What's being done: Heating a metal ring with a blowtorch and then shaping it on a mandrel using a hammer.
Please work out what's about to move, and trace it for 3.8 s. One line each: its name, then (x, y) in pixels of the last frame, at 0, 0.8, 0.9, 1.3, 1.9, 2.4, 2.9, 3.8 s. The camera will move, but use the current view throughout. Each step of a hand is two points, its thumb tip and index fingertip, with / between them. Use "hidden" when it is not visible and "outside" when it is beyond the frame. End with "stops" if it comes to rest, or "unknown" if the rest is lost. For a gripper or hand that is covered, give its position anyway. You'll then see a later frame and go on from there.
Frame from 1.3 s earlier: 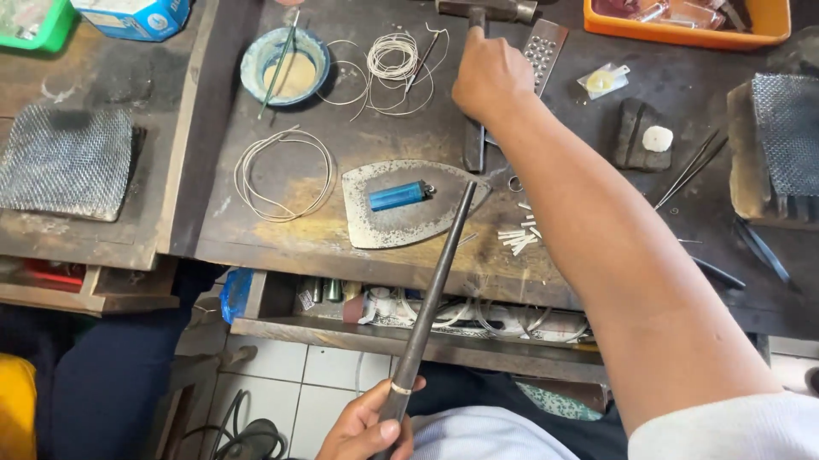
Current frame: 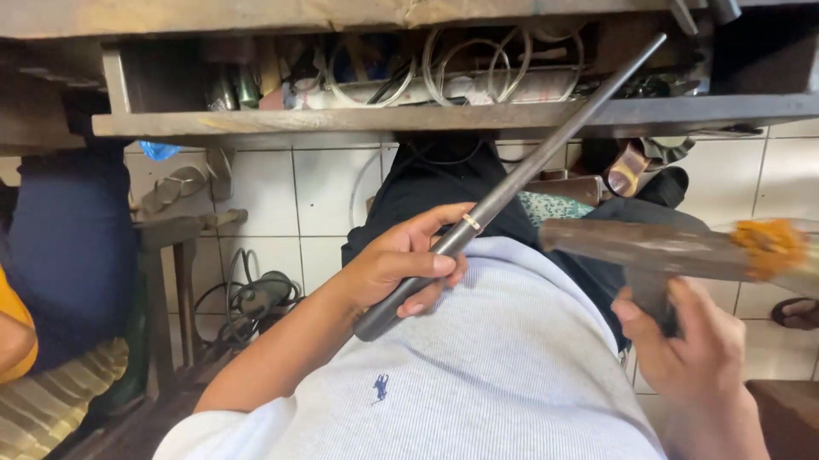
tapered steel ring mandrel: (509, 187) (511, 197) (510, 199) (515, 190) (508, 195) (505, 193) (496, 195) (493, 191)
metal-headed hammer: (697, 275) (676, 320) (605, 288) (680, 335) (581, 275) (697, 327) (619, 252) (688, 314)
left hand: (449, 266)/(481, 222) (463, 281)/(477, 233) (465, 282)/(475, 232) (468, 282)/(474, 220) (459, 265)/(473, 234) (464, 269)/(481, 218) (453, 257)/(466, 231) (460, 273)/(463, 235)
right hand: (630, 303)/(642, 287) (611, 297)/(612, 270) (598, 296)/(603, 289) (612, 290)/(609, 309) (590, 292)/(599, 283) (634, 316)/(643, 300) (590, 284)/(620, 277) (601, 289)/(613, 304)

